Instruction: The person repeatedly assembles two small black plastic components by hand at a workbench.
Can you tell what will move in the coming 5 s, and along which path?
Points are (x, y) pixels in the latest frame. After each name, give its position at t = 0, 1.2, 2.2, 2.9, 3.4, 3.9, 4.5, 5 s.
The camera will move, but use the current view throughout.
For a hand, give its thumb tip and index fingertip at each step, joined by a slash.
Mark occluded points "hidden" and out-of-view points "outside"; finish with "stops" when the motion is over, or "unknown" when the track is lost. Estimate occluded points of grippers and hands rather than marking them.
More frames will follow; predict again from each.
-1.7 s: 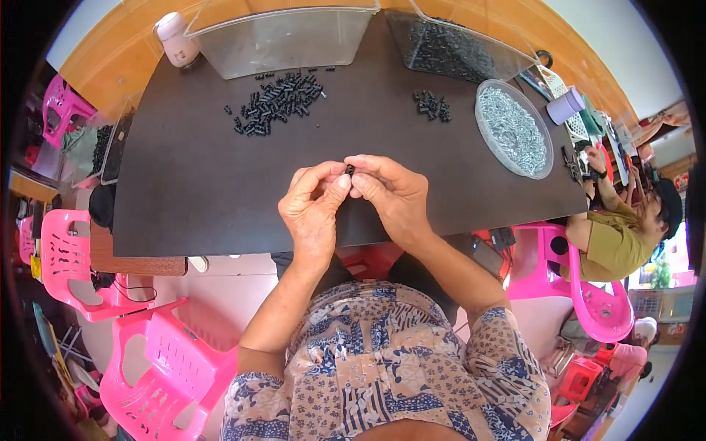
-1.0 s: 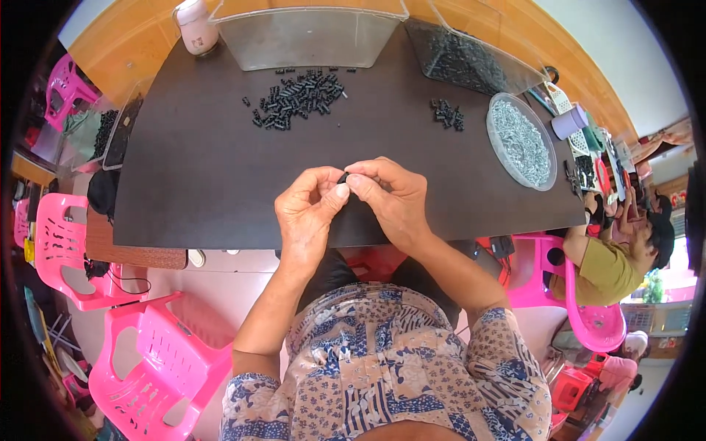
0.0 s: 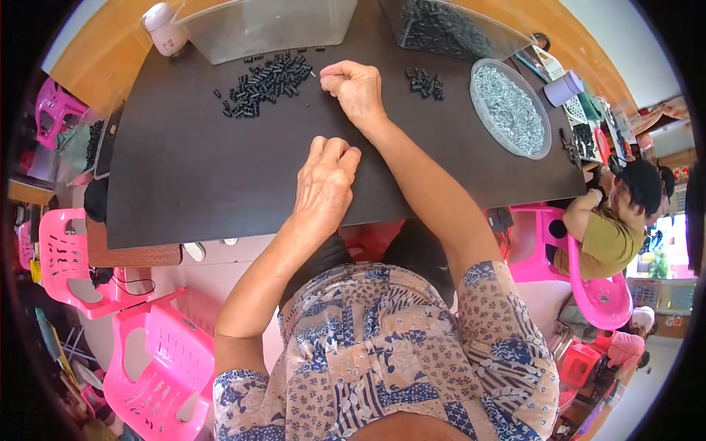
black plastic tube housing: hidden (324, 159) hidden (346, 161) (329, 165) (326, 174) (327, 168) (330, 177)
small silver spring: (312, 74) (333, 158) hidden hidden hidden hidden hidden hidden
left hand: (347, 173)/(354, 152) (317, 155)/(320, 145) (345, 166)/(345, 157) (345, 163)/(345, 152) (327, 170)/(328, 159) (321, 170)/(321, 160) (325, 173)/(323, 164) (326, 176)/(324, 165)
right hand: (327, 79)/(325, 74) (349, 156)/(350, 155) (356, 179)/(359, 165) (362, 168)/(356, 155) (355, 95)/(353, 88) (375, 135)/(373, 130) (437, 111)/(436, 107) (444, 103)/(442, 100)

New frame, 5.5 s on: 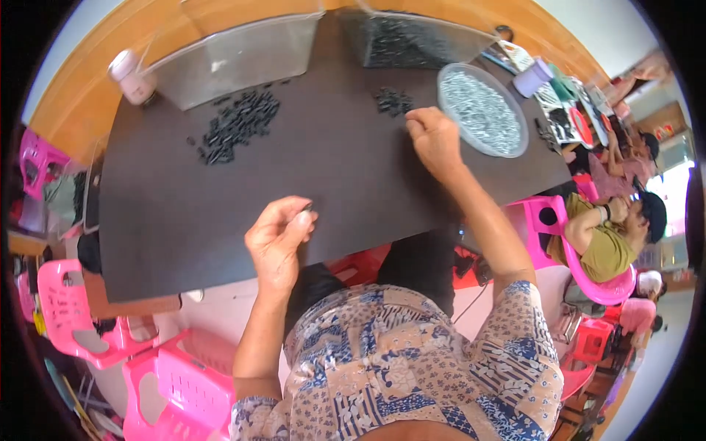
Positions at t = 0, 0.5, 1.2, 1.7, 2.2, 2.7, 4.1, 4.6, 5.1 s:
black plastic tube housing: (308, 206) (310, 207) (308, 204) (306, 205) (322, 209) (316, 204) (325, 212) (326, 223) hidden
small black plastic insert: (286, 82) (286, 82) (299, 131) (316, 186) (322, 209) (319, 202) (324, 206) (325, 220) hidden
left hand: (308, 214)/(305, 202) (308, 215)/(306, 203) (306, 210)/(306, 200) (307, 211)/(307, 200) (321, 216)/(321, 202) (317, 209)/(316, 199) (307, 211)/(323, 210) (314, 221)/(326, 217) (306, 208)/(311, 196)
right hand: (413, 120)/(412, 116) (329, 101)/(327, 97) (296, 88)/(297, 81) (332, 177)/(328, 173) (335, 203)/(332, 198) (330, 201)/(321, 189) (334, 217)/(325, 194) (328, 221)/(324, 212) (396, 62)/(392, 38)

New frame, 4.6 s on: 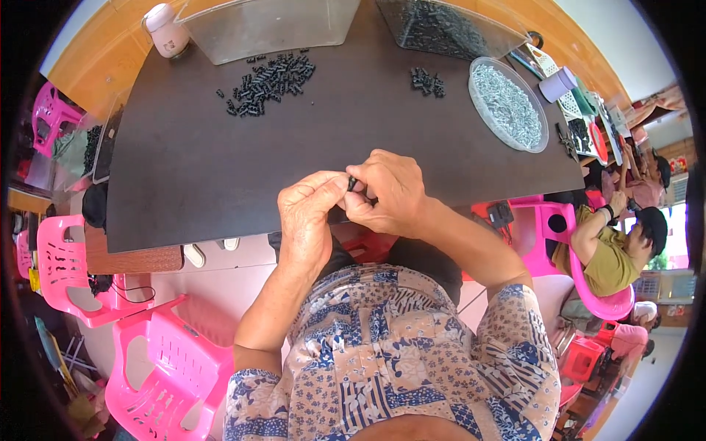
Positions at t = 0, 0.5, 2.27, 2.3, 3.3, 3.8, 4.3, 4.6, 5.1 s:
black plastic tube housing: hidden hidden hidden hidden hidden (377, 132) (348, 157) (346, 165) (320, 161)
left hand: (341, 180)/(352, 178) (333, 167)/(338, 158) (364, 137)/(368, 137) (368, 130)/(371, 128) (384, 75)/(386, 71) (380, 130)/(380, 123) (344, 161)/(343, 145) (346, 171)/(342, 152) (322, 169)/(321, 159)
right hand: (353, 184)/(353, 171) (434, 42)/(432, 21) (456, 196)/(459, 186) (456, 195)/(460, 186) (455, 224)/(461, 226) (428, 250)/(427, 244) (360, 175)/(360, 164) (359, 167)/(358, 158) (332, 158)/(328, 152)

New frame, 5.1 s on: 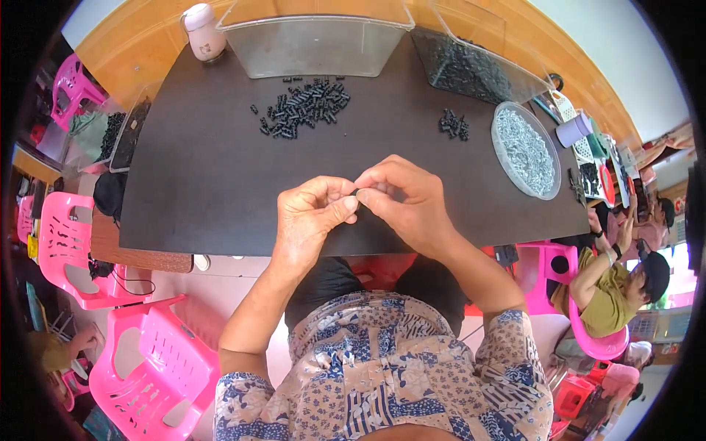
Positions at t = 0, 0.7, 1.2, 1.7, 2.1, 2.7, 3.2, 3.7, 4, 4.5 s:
black plastic tube housing: (355, 192) (335, 183) (348, 169) (403, 182) (428, 193) (456, 178) (448, 198) (451, 208) (457, 212) (457, 216)
left hand: (355, 199)/(355, 189) (332, 190)/(331, 181) (348, 176)/(346, 167) (400, 190)/(397, 174) (425, 200)/(424, 187) (452, 187)/(452, 181) (445, 205)/(444, 194) (444, 212)/(445, 204) (451, 215)/(453, 208) (453, 221)/(454, 211)
right hand: (367, 191)/(365, 184) (345, 120)/(350, 118) (363, 184)/(365, 186) (411, 201)/(411, 203) (433, 208)/(437, 192) (491, 169)/(489, 155) (463, 198)/(464, 188) (462, 207)/(465, 197) (468, 212)/(470, 204) (466, 218)/(470, 210)

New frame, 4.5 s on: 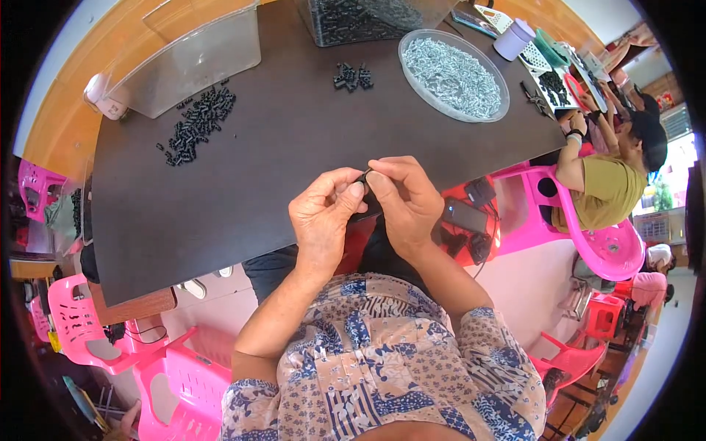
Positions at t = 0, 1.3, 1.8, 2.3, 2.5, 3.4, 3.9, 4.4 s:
black plastic tube housing: (363, 178) (412, 191) (401, 189) (352, 150) (331, 148) (285, 176) (278, 178) (367, 142)
left hand: (359, 185)/(360, 173) (407, 196)/(407, 186) (400, 194)/(398, 186) (344, 149)/(351, 150) (327, 145)/(334, 148) (282, 180)/(287, 177) (275, 182)/(278, 179) (364, 145)/(365, 144)
right hand: (376, 176)/(377, 166) (419, 198)/(422, 182) (409, 187)/(413, 177) (357, 180)/(362, 168) (343, 182)/(346, 169) (238, 89)/(239, 86) (279, 108)/(279, 103) (446, 94)/(444, 89)

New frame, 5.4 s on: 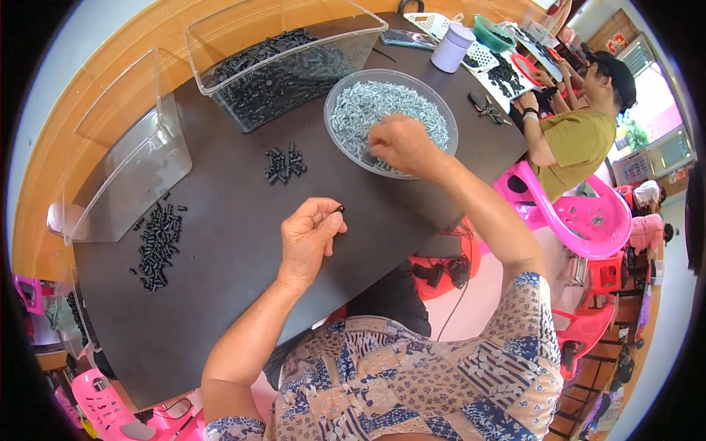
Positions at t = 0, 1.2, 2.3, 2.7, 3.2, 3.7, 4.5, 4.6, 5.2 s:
black plastic tube housing: hidden (382, 138) (368, 121) (368, 120) (367, 144) (337, 168) (288, 210) (273, 209) (259, 207)
right hand: (378, 145)/(378, 144) (390, 151)/(388, 137) (379, 141)/(380, 124) (388, 137)/(389, 124) (383, 142)/(382, 127) (338, 227)/(324, 205) (305, 150)/(300, 145) (301, 172)/(296, 164) (278, 243)/(266, 230)

